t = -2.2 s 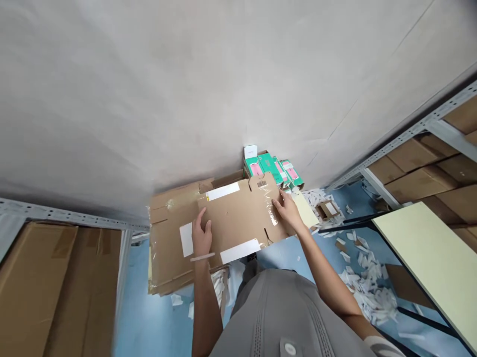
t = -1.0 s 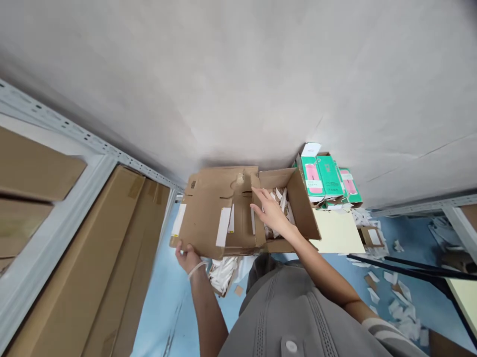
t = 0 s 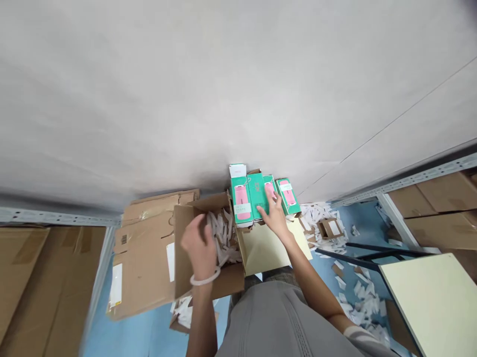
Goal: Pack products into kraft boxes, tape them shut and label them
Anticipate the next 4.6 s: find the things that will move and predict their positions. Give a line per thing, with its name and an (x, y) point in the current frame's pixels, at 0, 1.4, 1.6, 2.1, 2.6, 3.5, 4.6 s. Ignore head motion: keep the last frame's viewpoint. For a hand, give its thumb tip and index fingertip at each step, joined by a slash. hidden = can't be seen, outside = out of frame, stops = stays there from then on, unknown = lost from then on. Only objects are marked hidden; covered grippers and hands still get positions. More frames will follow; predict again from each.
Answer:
green product box with white lid: (257, 195) (262, 268) (275, 279) (368, 354) outside outside outside
left hand: (209, 228)/(205, 219) (267, 285)/(250, 259) (282, 298)/(263, 270) outside/(349, 341) outside outside outside
right hand: (259, 205)/(265, 189) (259, 308)/(276, 271) (273, 330)/(293, 290) outside outside outside outside

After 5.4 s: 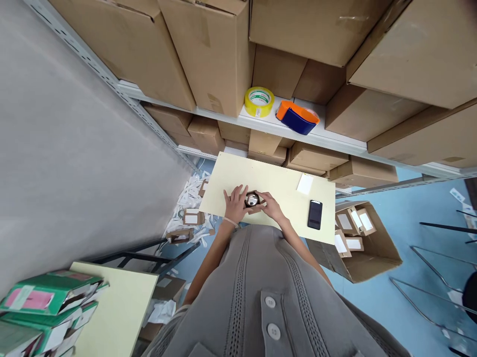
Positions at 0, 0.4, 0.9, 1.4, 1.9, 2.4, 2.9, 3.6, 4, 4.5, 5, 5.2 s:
green product box with white lid: (253, 201) (251, 199) (251, 199) (248, 192) (245, 168) (237, 168) (236, 202) stops
mint green bottle: (253, 199) (253, 199) (252, 199) (250, 190) (282, 174) (296, 199) (308, 160) (294, 140) (283, 140) (296, 169) (308, 161) (321, 153)
left hand: (252, 207)/(249, 189) (252, 210)/(256, 198) (252, 209)/(251, 190) (251, 200)/(248, 183) (245, 175)/(239, 158) (240, 169)/(234, 159) (280, 158)/(274, 128) (252, 121)/(254, 110) (278, 157)/(275, 134) (270, 174)/(280, 134) (281, 161)/(264, 118) (300, 172)/(288, 142)
right hand: (258, 206)/(254, 193) (255, 207)/(254, 191) (253, 206)/(256, 194) (252, 197)/(252, 184) (297, 178)/(303, 177) (312, 203)/(314, 205) (339, 170)/(331, 158) (320, 155)/(312, 146) (291, 151)/(269, 178) unknown

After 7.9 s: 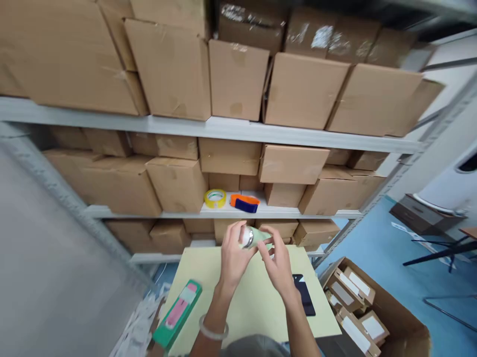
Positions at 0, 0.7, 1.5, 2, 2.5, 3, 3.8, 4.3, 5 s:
green product box with white lid: (177, 312) (177, 312) (178, 312) (206, 301) (218, 304) (208, 313) (202, 326) (204, 324) (204, 314)
mint green bottle: (255, 238) (249, 250) (257, 279) (233, 278) (221, 278) (211, 291) (201, 315) (201, 313) hidden
left hand: (257, 240)/(245, 222) (246, 259)/(243, 228) (155, 349)/(160, 327) (196, 297)/(194, 305) (205, 297)/(206, 303) (195, 300)/(198, 309) (188, 313)/(190, 324) (180, 325)/(191, 318) (196, 325)/(196, 316)
right hand: (260, 242)/(261, 230) (239, 256)/(248, 238) (269, 260)/(267, 266) (247, 262)/(250, 266) (232, 264)/(237, 262) (214, 282)/(220, 272) (199, 327)/(204, 310) (219, 297)/(217, 298) (208, 321)/(210, 317)

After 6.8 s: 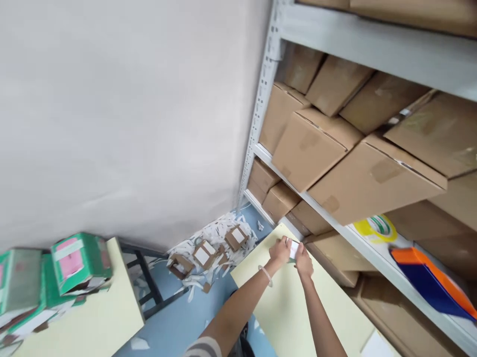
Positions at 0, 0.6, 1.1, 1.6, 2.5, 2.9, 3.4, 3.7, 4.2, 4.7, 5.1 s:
left hand: (289, 241)/(288, 242) outside outside unknown
right hand: (301, 242)/(296, 245) (282, 347)/(278, 325) outside unknown

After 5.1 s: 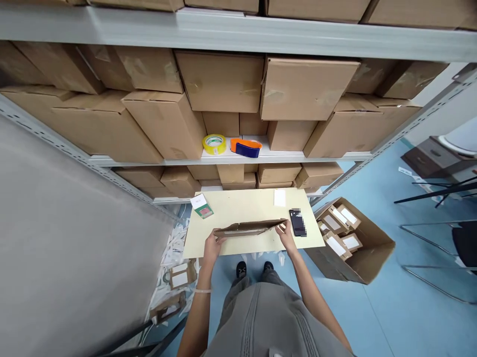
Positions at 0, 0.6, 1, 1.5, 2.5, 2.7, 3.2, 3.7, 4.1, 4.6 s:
kraft cardboard box with white labels: (250, 228) (251, 215) (259, 209) (265, 212) (258, 216) stops
left hand: (226, 236)/(223, 231) (240, 230)/(231, 221) (241, 227)/(240, 216) (248, 224)/(240, 210) (241, 219)/(241, 218) (241, 218)/(240, 218) (241, 219)/(237, 214) (241, 219)/(226, 208) (241, 217)/(234, 211) (240, 216)/(235, 211)
right hand: (277, 225)/(280, 214) (271, 218)/(272, 203) (279, 218)/(281, 207) (282, 223)/(285, 209) (279, 214)/(275, 219) (277, 213)/(275, 218) (278, 216)/(280, 209) (261, 208)/(266, 190) (252, 218)/(257, 201) (253, 230)/(257, 213)

